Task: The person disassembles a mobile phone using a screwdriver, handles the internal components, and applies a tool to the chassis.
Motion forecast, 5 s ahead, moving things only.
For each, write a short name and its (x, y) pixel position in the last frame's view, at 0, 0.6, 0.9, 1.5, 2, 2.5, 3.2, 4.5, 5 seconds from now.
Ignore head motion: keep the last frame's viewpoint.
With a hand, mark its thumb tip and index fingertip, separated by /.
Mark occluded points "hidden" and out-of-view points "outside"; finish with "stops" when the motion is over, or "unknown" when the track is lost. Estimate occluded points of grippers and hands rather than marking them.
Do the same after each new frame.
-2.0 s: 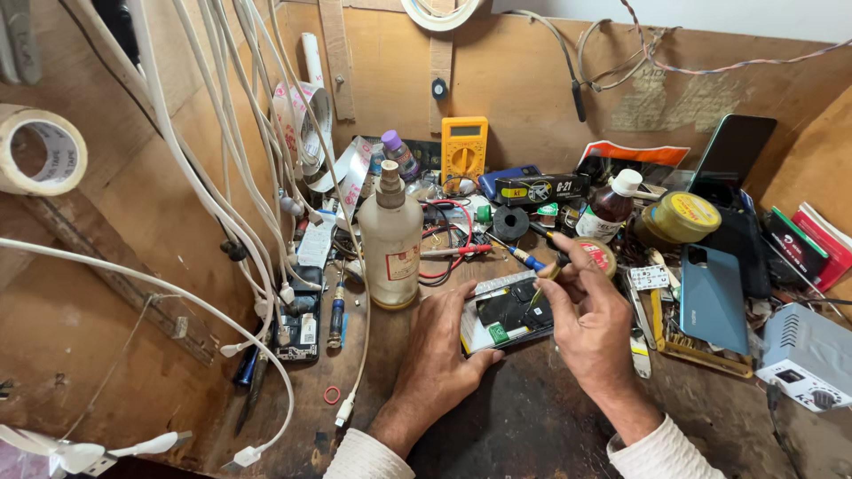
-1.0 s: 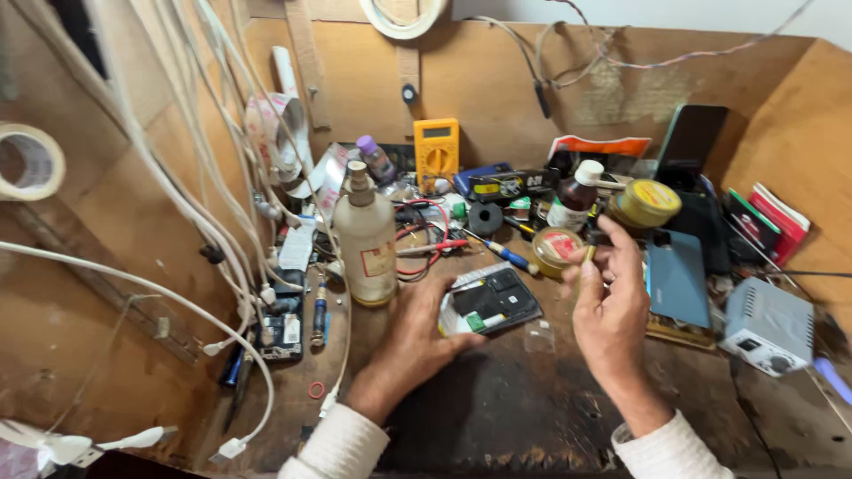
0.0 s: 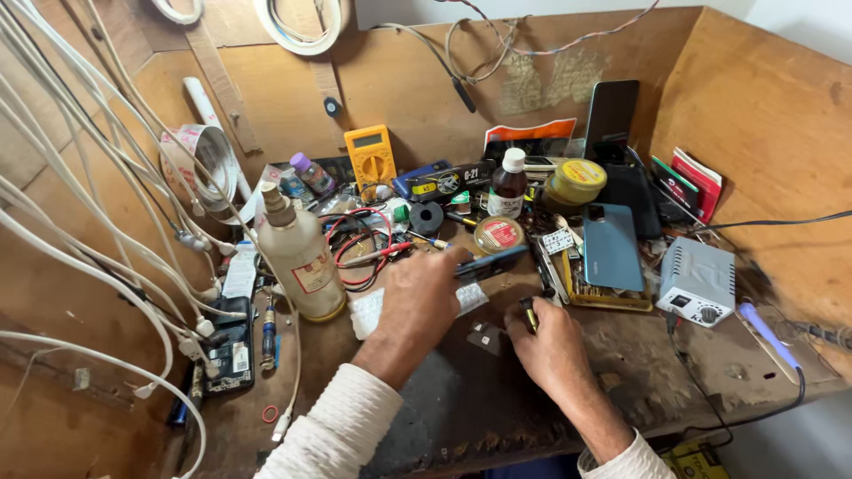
opened black smartphone: (473, 270) (484, 275) (484, 279) (481, 268) (474, 265) (475, 266) (467, 265) (432, 282) (411, 293)
yellow precision screwdriver: (530, 317) (527, 316) (527, 317) (531, 318) (525, 273) (519, 273) (522, 273) (460, 280) (433, 277)
left hand: (448, 283)/(461, 258) (462, 286)/(470, 270) (463, 291)/(464, 287) (451, 291)/(464, 272) (462, 284)/(454, 261) (466, 287)/(459, 265) (457, 285)/(449, 262) (453, 318)/(431, 301) (371, 331)/(342, 307)
right hand: (510, 317)/(515, 312) (507, 318)/(516, 315) (506, 319)/(520, 319) (509, 315)/(517, 314) (503, 270)/(509, 269) (500, 273)/(507, 271) (505, 268)/(512, 273) (418, 302)/(448, 298) (427, 329)/(424, 274)

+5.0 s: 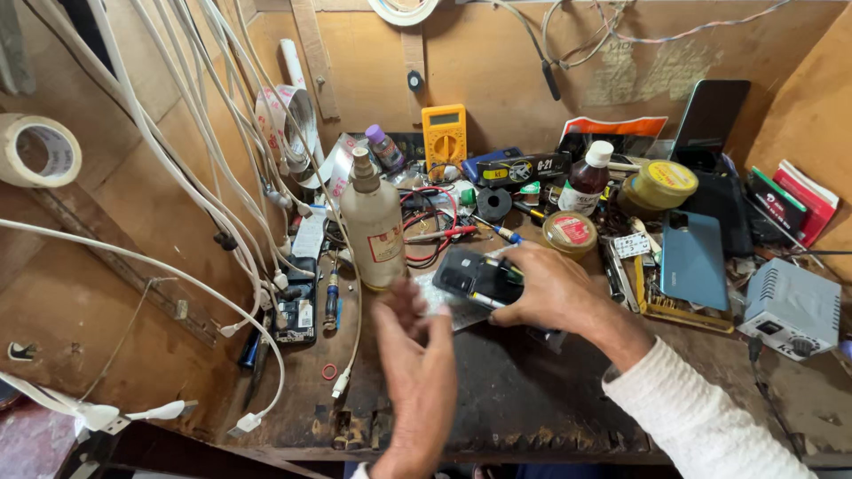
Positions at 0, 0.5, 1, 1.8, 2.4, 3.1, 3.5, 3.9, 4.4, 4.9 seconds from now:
opened black smartphone: (482, 279) (462, 287) (483, 285) (488, 287) (485, 286) (484, 286) (483, 286) (486, 286) (481, 286) (489, 292)
yellow precision screwdriver: (507, 267) (529, 276) (550, 283) (569, 274) (550, 271) (546, 269) (535, 266) (544, 264) (540, 265) (553, 272)
bubble wrap sheet: (453, 305) (483, 305) (509, 306) (510, 314) stops
left hand: (446, 310)/(419, 282) (463, 311)/(440, 254) (477, 319)/(450, 247) (481, 317)/(461, 257) stops
right hand: (495, 318)/(497, 263) (489, 303)/(461, 251) (540, 291)/(542, 271) (575, 252)/(571, 245) (545, 270)/(569, 228) (533, 275)/(553, 235) (528, 276)/(537, 233) (530, 281)/(545, 234) (527, 281)/(544, 236) (552, 266)/(562, 224)

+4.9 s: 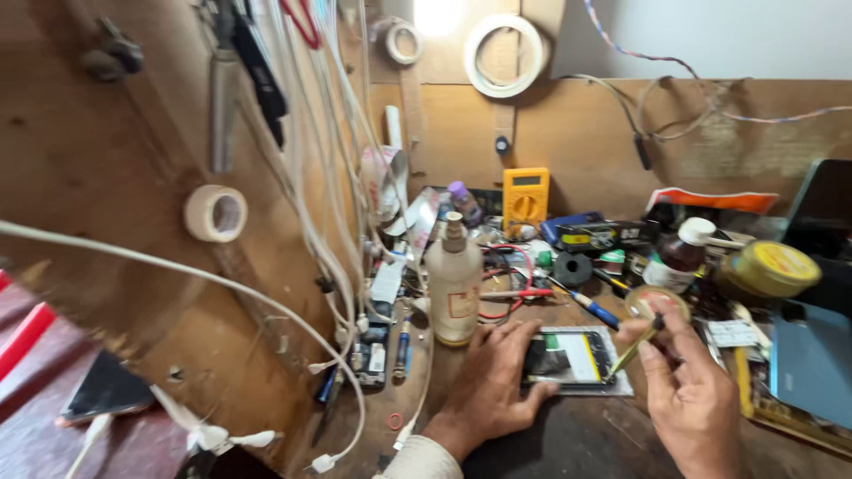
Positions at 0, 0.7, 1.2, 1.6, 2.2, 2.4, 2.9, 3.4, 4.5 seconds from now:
yellow precision screwdriver: (634, 347) (622, 345) (623, 355) (620, 348) (619, 347) (622, 336) (627, 354) (615, 363) (654, 354)
right hand: (633, 341)/(647, 298) (621, 344)/(632, 304) (621, 340)/(627, 304) (622, 334)/(627, 296) (620, 331)/(631, 290) (618, 336)/(635, 288) (612, 357)/(614, 345) (603, 372)/(618, 366) (640, 364)/(650, 362)

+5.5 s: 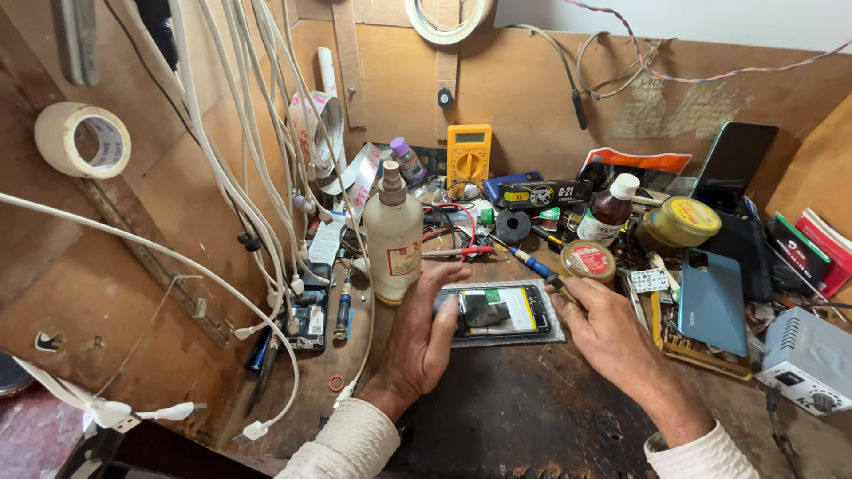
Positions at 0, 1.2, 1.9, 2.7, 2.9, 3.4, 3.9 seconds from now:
opened black smartphone: (493, 311) (493, 311) (493, 311) (491, 312) (493, 315) (528, 319) (509, 297)
yellow precision screwdriver: (566, 293) (568, 291) (574, 283) (540, 301) (541, 299) (578, 310) (552, 324)
left hand: (454, 302)/(457, 265) (429, 294)/(431, 272) (451, 303)/(447, 276) (456, 305)/(453, 278) (454, 302)/(451, 279) (453, 299)/(454, 287) (464, 280)/(495, 271)
right hand: (557, 300)/(561, 290) (560, 300)/(562, 274) (568, 294)/(573, 273) (519, 343)/(525, 265) (522, 350)/(524, 271) (541, 358)/(566, 295) (505, 341)/(552, 311)

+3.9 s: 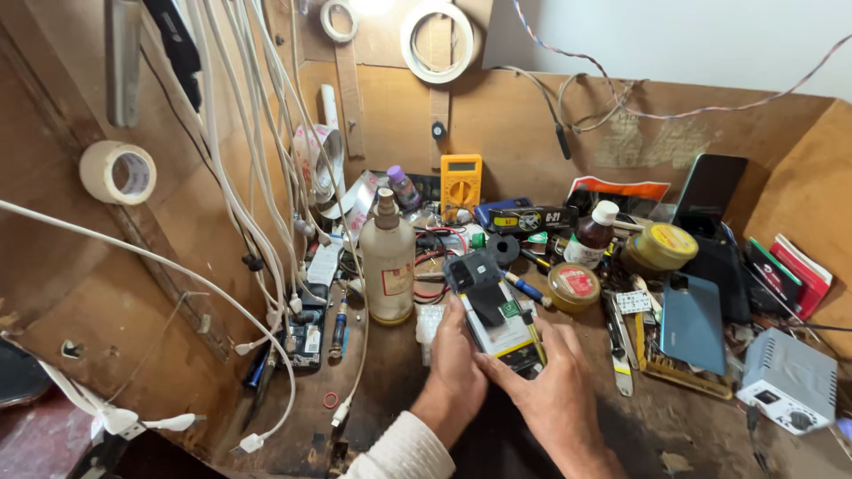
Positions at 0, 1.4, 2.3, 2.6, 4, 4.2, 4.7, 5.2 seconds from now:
opened black smartphone: (494, 311) (483, 318) (486, 319) (486, 314) (479, 324) (482, 330) (491, 333) (497, 325)
yellow precision screwdriver: (535, 338) (570, 284) (562, 303) (532, 325) (543, 311) (542, 318) (574, 307) (584, 312)
bubble wrap sheet: (430, 329) (430, 329) (430, 329) (430, 329) (495, 295) (501, 300) (536, 322) (536, 322)
left hand: (453, 296)/(483, 287) (453, 289)/(485, 275) (442, 287)/(479, 279) (443, 282)/(486, 281) (488, 358)/(457, 285) (483, 360)/(461, 284) (489, 367)/(473, 281) (496, 361)/(475, 283)
right hand: (490, 354)/(535, 325) (560, 286)/(540, 300) (541, 299)/(535, 316) (486, 341)/(524, 318) (539, 318)/(544, 308) (537, 328)/(549, 322) (568, 329)/(568, 334) (573, 317)/(595, 289)

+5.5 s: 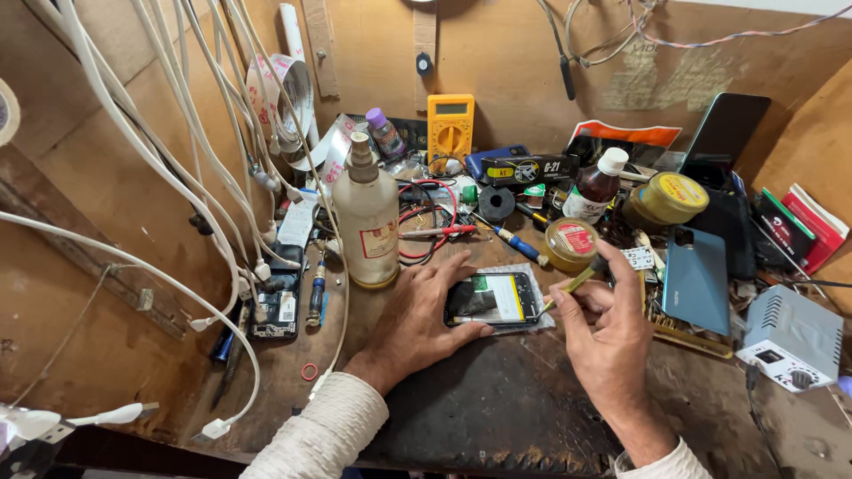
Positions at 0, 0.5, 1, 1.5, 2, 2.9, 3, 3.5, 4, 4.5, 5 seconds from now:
yellow precision screwdriver: (575, 282) (563, 285) (552, 286) (557, 288) (558, 288) (555, 284) (555, 289) (550, 284) (548, 282) (552, 277) (559, 276)
right hand: (559, 292)/(598, 241) (547, 297)/(581, 244) (546, 295)/(561, 260) (540, 297)/(560, 251) (548, 298)/(566, 253) (548, 290)/(564, 245) (545, 288)/(563, 243) (549, 280)/(556, 238) (538, 273)/(548, 232) (554, 262)/(562, 224) (560, 261)/(570, 227)

